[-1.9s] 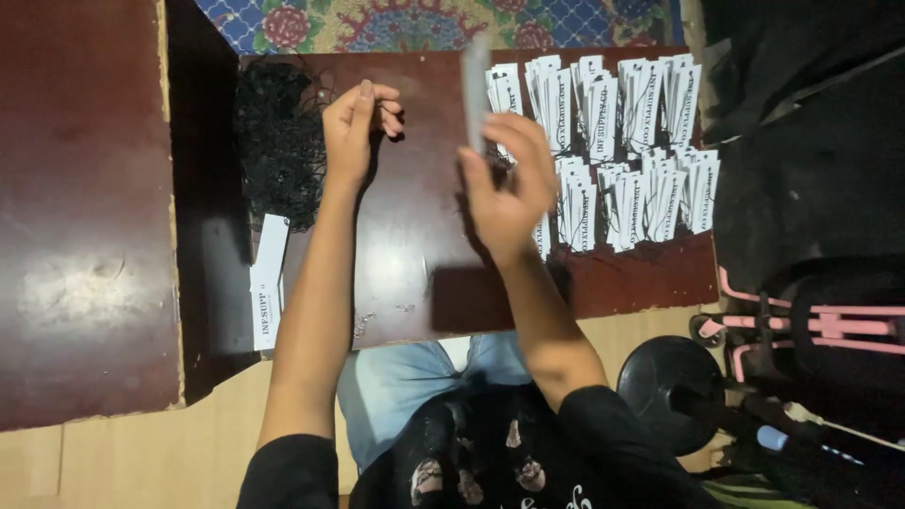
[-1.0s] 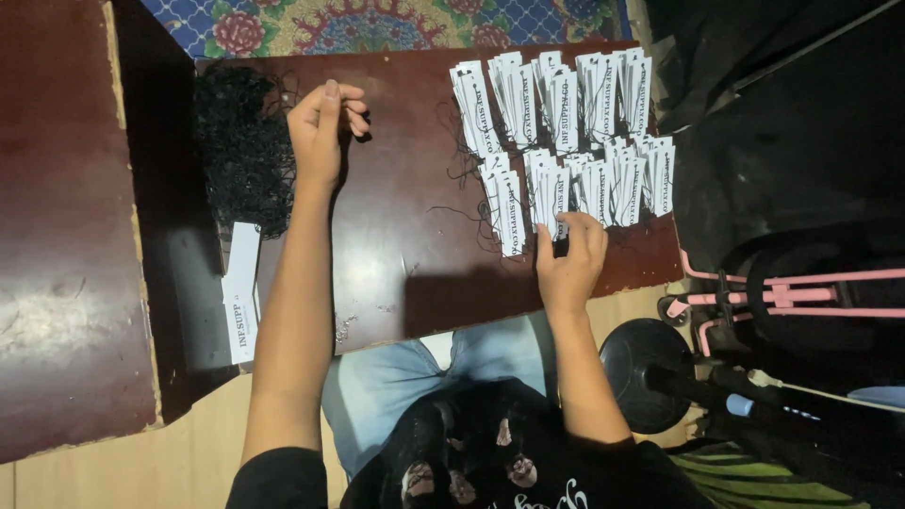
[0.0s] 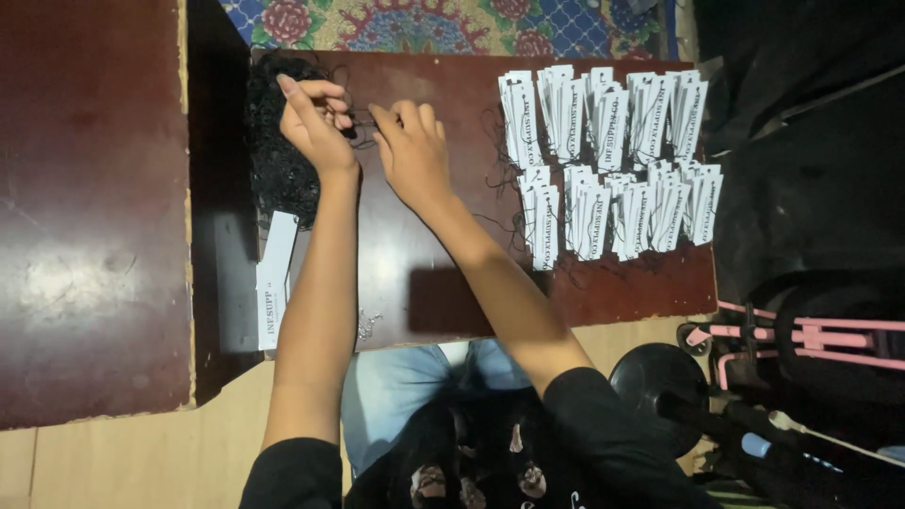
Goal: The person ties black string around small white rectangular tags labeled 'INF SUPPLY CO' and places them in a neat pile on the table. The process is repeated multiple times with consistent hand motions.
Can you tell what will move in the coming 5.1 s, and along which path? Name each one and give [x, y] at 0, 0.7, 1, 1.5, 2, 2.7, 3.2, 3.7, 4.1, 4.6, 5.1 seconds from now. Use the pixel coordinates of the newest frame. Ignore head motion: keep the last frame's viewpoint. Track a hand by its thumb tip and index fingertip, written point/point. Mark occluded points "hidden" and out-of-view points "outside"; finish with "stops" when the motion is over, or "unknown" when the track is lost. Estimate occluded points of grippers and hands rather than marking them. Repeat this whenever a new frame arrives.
black string loop: hidden hidden hidden hidden hidden hidden hidden hidden [359, 139] [370, 134] [381, 114]
left hand: [285, 85]/[341, 93] [249, 107]/[309, 103] [244, 111]/[308, 104] [255, 105]/[314, 102] [262, 104]/[318, 103] [273, 95]/[325, 102] [271, 92]/[323, 101] [272, 94]/[325, 102] [279, 90]/[331, 101] [300, 83]/[345, 97] [370, 85]/[390, 106]
right hand: [379, 134]/[372, 109] [366, 153]/[366, 143] [360, 148]/[380, 156] [363, 149]/[351, 134] [391, 152]/[348, 124] [365, 146]/[353, 131] [362, 154]/[338, 142] [363, 143]/[361, 147] [367, 141]/[364, 133] [379, 120]/[387, 128] [383, 120]/[382, 115]

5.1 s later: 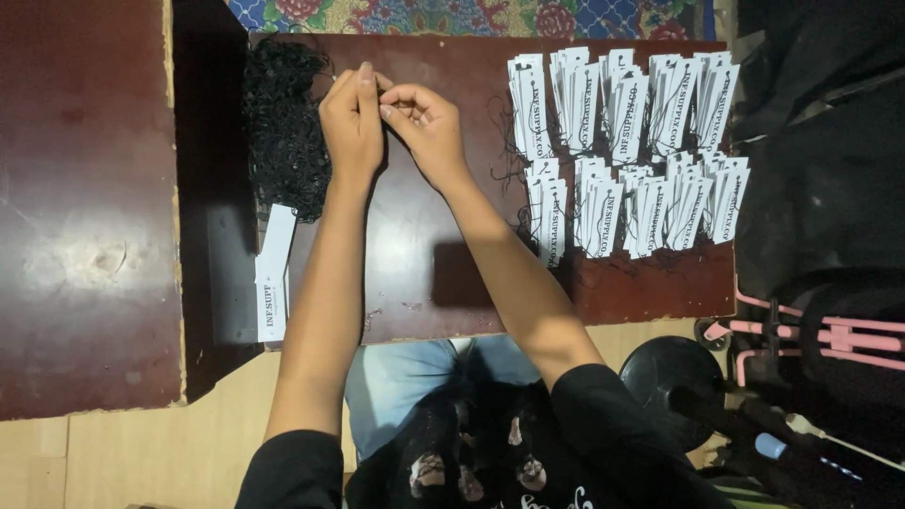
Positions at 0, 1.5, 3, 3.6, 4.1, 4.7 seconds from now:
white INF SUPPLY CO tag: [277, 240] [277, 240] [277, 240] [270, 224] [416, 119] [439, 123]
black string loop: [380, 102] [396, 89] [400, 92] [401, 97] [406, 87] [416, 93]
left hand: [366, 72]/[390, 93] [386, 81]/[380, 64] [399, 91]/[367, 121] [396, 95]/[399, 107] [402, 88]/[407, 88] [412, 96]/[418, 92]
right hand: [384, 108]/[383, 102] [410, 101]/[394, 91] [351, 151]/[360, 151] [276, 257]/[283, 249] [434, 93]/[425, 82] [445, 92]/[442, 79]

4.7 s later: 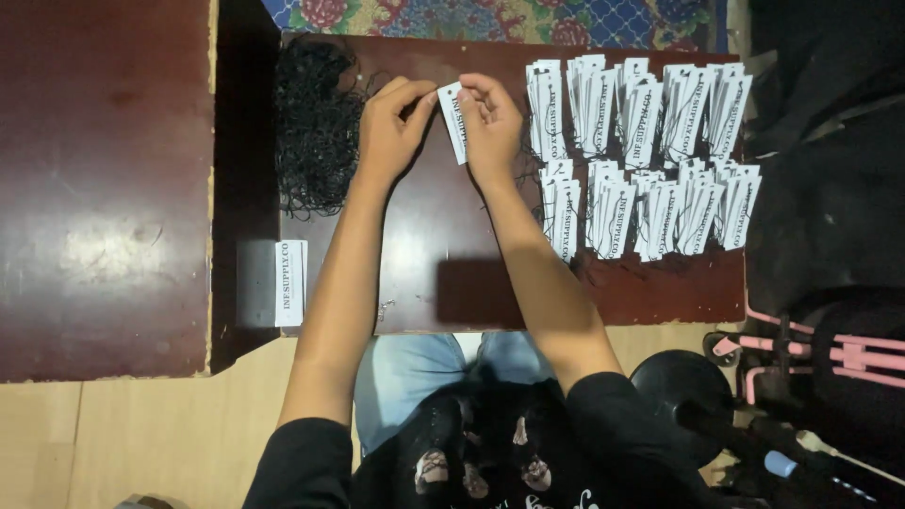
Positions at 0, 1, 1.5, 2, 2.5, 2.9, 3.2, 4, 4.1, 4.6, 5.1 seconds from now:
white INF SUPPLY CO tag: [457, 123] [442, 131] [446, 135] [426, 115] [411, 95] [417, 93] [428, 99] [413, 76] [417, 74] [406, 67] [410, 74]
black string loop: [437, 92] [432, 100] [440, 102] [428, 95] [409, 108] [412, 97] [416, 103] [426, 105] stops
left hand: [433, 95]/[439, 92] [437, 99]/[445, 97] [437, 103]/[451, 103] [409, 80]/[415, 88] [381, 69]/[389, 74] [388, 71]/[394, 74] [400, 78]/[408, 82] [425, 85]/[412, 101] [431, 88]/[417, 107] [419, 82]/[413, 88] [421, 85]/[406, 98]
right hand: [463, 93]/[461, 81] [444, 101]/[439, 92] [454, 100]/[448, 101] [454, 120]/[447, 127] [456, 130]/[451, 142] [436, 116]/[438, 111] [424, 121]/[432, 106] [430, 117]/[434, 104] [432, 117]/[434, 102] [426, 120]/[431, 105] [436, 121]/[431, 117]

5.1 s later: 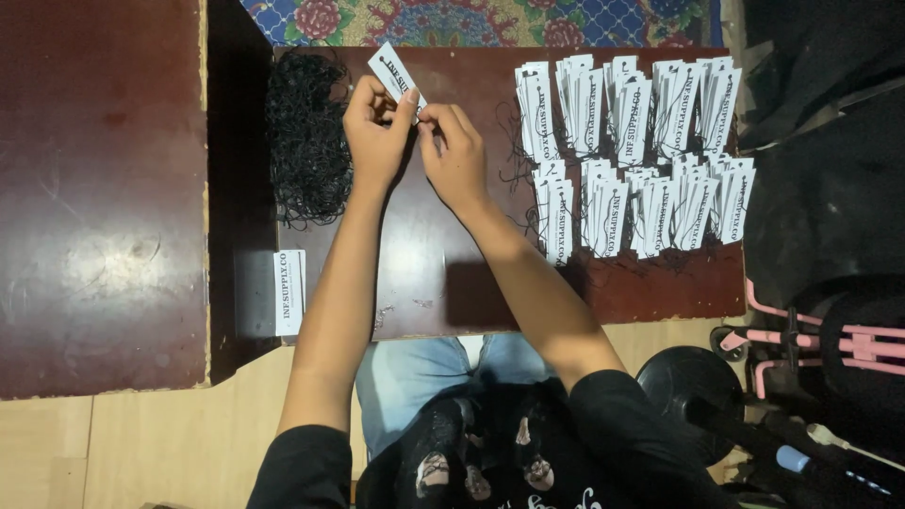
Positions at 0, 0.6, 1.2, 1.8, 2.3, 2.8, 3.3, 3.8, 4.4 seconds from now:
white INF SUPPLY CO tag: [399, 81] [388, 80] [395, 91] [406, 94] [429, 87] [711, 219] [710, 212] [694, 210] [694, 210]
black string loop: [414, 113] [411, 112] [424, 115] [425, 105] [426, 97] hidden hidden hidden hidden
left hand: [410, 91]/[396, 105] [403, 89]/[391, 85] [396, 84]/[398, 83] [413, 91]/[405, 103] [381, 91]/[411, 90] [399, 83]/[419, 96] [422, 89]/[428, 103] [381, 80]/[410, 105] [284, 92]/[339, 92]
right hand: [426, 127]/[421, 122] [433, 127]/[423, 122] [439, 123]/[433, 117] [418, 127]/[418, 110] [442, 116]/[442, 105] [702, 218]/[716, 211] [701, 238]/[716, 230] [692, 219]/[703, 223] [414, 159]/[403, 137]

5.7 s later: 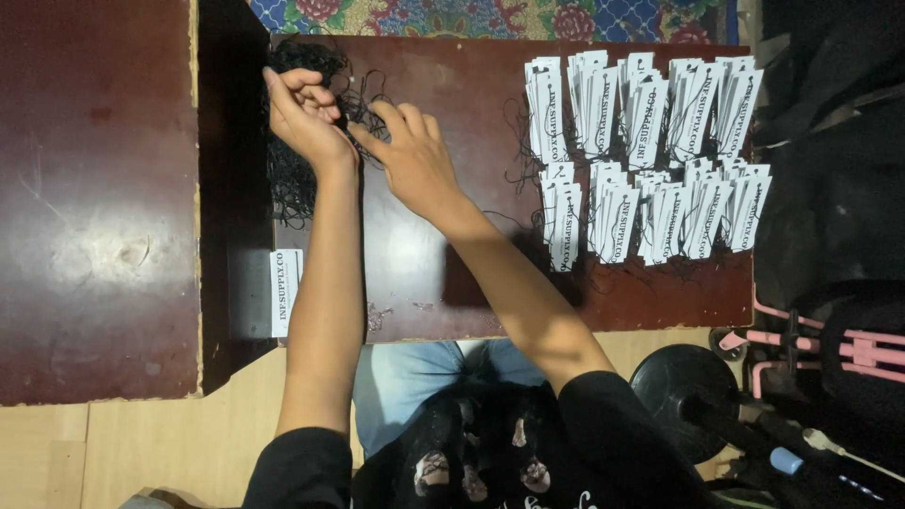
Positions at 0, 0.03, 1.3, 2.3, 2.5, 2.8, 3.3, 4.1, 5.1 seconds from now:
black string loop: hidden hidden [393, 107] [387, 107] [390, 104] [407, 101] [415, 92] [411, 87] [421, 90]
left hand: [268, 78]/[315, 81] [270, 77]/[316, 80] [305, 73]/[347, 75] [317, 70]/[358, 82] [348, 67]/[379, 87] [373, 71]/[384, 102] [407, 92]/[416, 89] [394, 80]/[404, 80] [418, 96]/[420, 80]
right hand: [398, 147]/[353, 127] [396, 146]/[354, 127] [420, 103]/[414, 98] [397, 119]/[394, 117] [410, 107]/[404, 107] [432, 96]/[425, 93] [424, 103]/[416, 86] [426, 102]/[423, 84] [430, 100]/[432, 90]

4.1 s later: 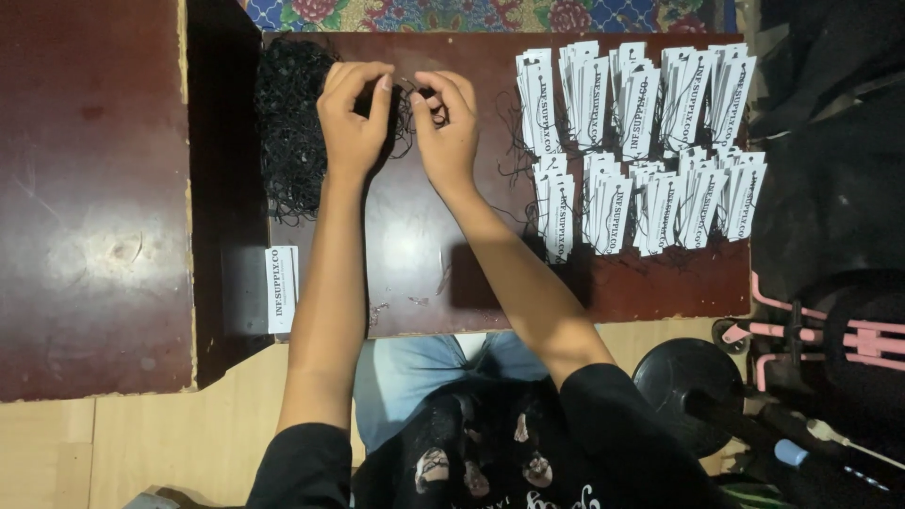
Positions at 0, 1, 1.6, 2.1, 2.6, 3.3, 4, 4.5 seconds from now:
white INF SUPPLY CO tag: [280, 290] [280, 290] [280, 290] [280, 290] [280, 290] [280, 290] [282, 294] [368, 142]
black string loop: [403, 82] [412, 84] [428, 82] [435, 85] [426, 103] [432, 110] [438, 116] hidden
left hand: [384, 75]/[395, 75] [410, 91]/[411, 74] [379, 85]/[390, 82] [379, 88]/[384, 108] [314, 69]/[332, 98] [422, 108]/[438, 88] [427, 101]/[437, 94] [419, 91]/[412, 71]
right hand: [419, 97]/[415, 79] [422, 95]/[424, 85] [484, 80]/[485, 69] [501, 88]/[488, 69] [471, 103]/[448, 86] [387, 124]/[375, 113] [293, 288]/[285, 244] [374, 146]/[368, 115]

